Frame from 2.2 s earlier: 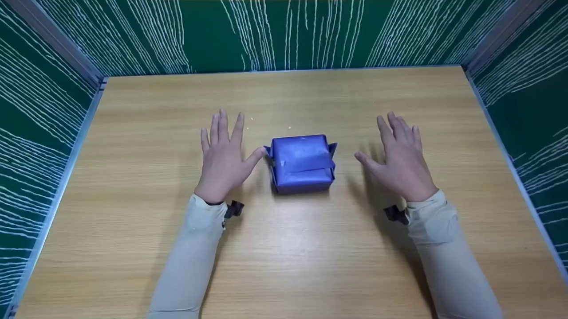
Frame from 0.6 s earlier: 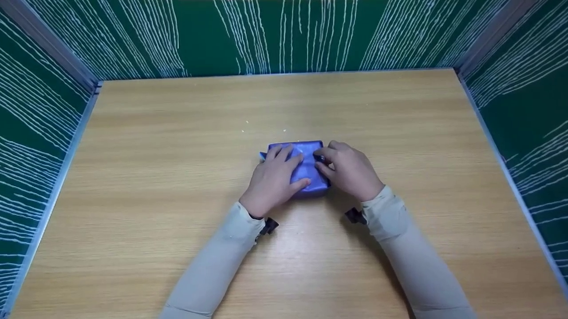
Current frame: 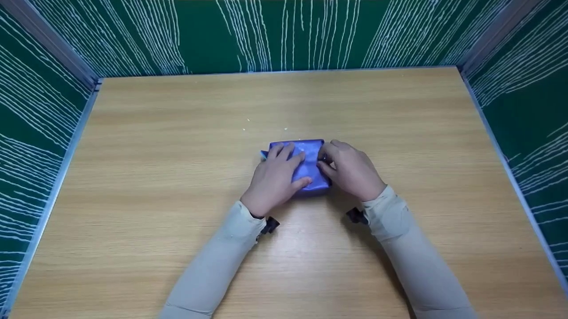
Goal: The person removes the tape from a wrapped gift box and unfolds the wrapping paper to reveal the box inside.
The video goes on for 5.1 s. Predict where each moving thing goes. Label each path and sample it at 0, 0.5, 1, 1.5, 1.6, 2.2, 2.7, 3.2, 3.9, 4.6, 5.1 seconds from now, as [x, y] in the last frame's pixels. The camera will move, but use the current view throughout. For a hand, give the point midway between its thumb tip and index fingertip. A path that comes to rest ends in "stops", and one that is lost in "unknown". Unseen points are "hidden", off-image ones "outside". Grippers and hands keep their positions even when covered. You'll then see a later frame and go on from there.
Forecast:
right hand: [330, 159] [331, 160] [330, 160] [329, 157] [331, 158] [329, 156] [332, 156] [330, 158] [336, 154] [347, 153] [360, 154]

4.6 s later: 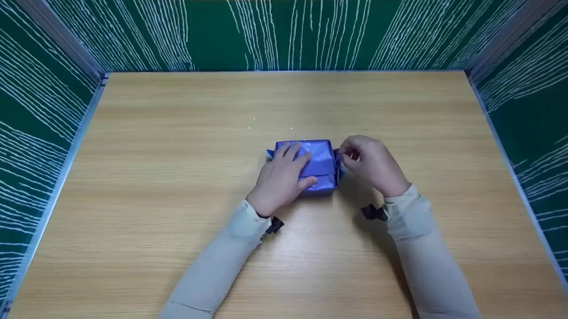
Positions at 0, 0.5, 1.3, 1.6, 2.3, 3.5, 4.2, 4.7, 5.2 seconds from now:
left hand: [326, 164] [326, 165] [326, 165] [327, 164] [315, 157] [298, 165] [294, 166] stops
right hand: [353, 154] [366, 156] [372, 153] [343, 161] [328, 180] stops

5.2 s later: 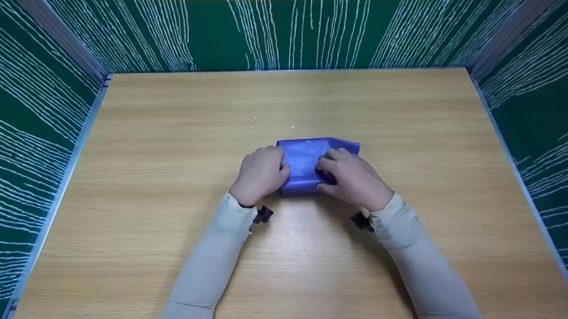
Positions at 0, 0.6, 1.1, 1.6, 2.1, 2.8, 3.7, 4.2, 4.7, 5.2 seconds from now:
left hand: [294, 165] [288, 164] [292, 160] [290, 160] [279, 160] [264, 171] [317, 172] stops
right hand: [328, 179] [328, 178] [328, 179] [329, 179] [329, 179] [329, 179] [331, 175] [341, 170] [341, 167] [339, 174]

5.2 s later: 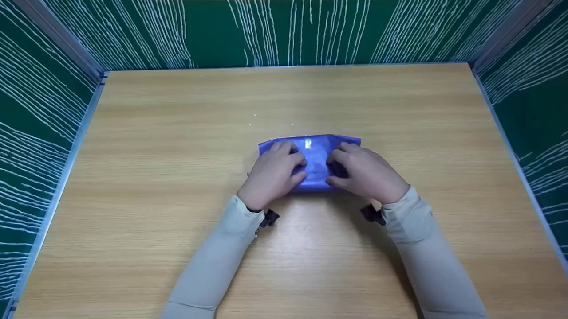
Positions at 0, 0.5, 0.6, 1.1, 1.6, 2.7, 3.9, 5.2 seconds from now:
blue wrapping paper: [311, 163] [311, 162] [311, 162] [311, 163] [312, 162] [312, 163] [315, 161] [312, 151]
right hand: [340, 172] [346, 171] [347, 171] [346, 171] [350, 169] [348, 167] [355, 168] [350, 138]

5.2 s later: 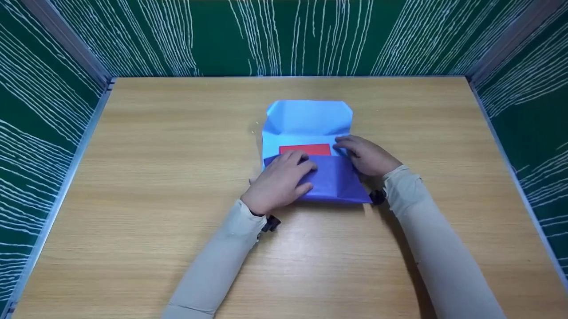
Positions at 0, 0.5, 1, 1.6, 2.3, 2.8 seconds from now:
blue wrapping paper: [312, 159] [313, 160] [311, 156] [310, 162] [312, 174] [312, 185]
left hand: [326, 175] [325, 171] [304, 131] [287, 149] [294, 188] [294, 187]
right hand: [350, 148] [349, 154] [347, 155] [349, 155] [349, 154] [349, 169]

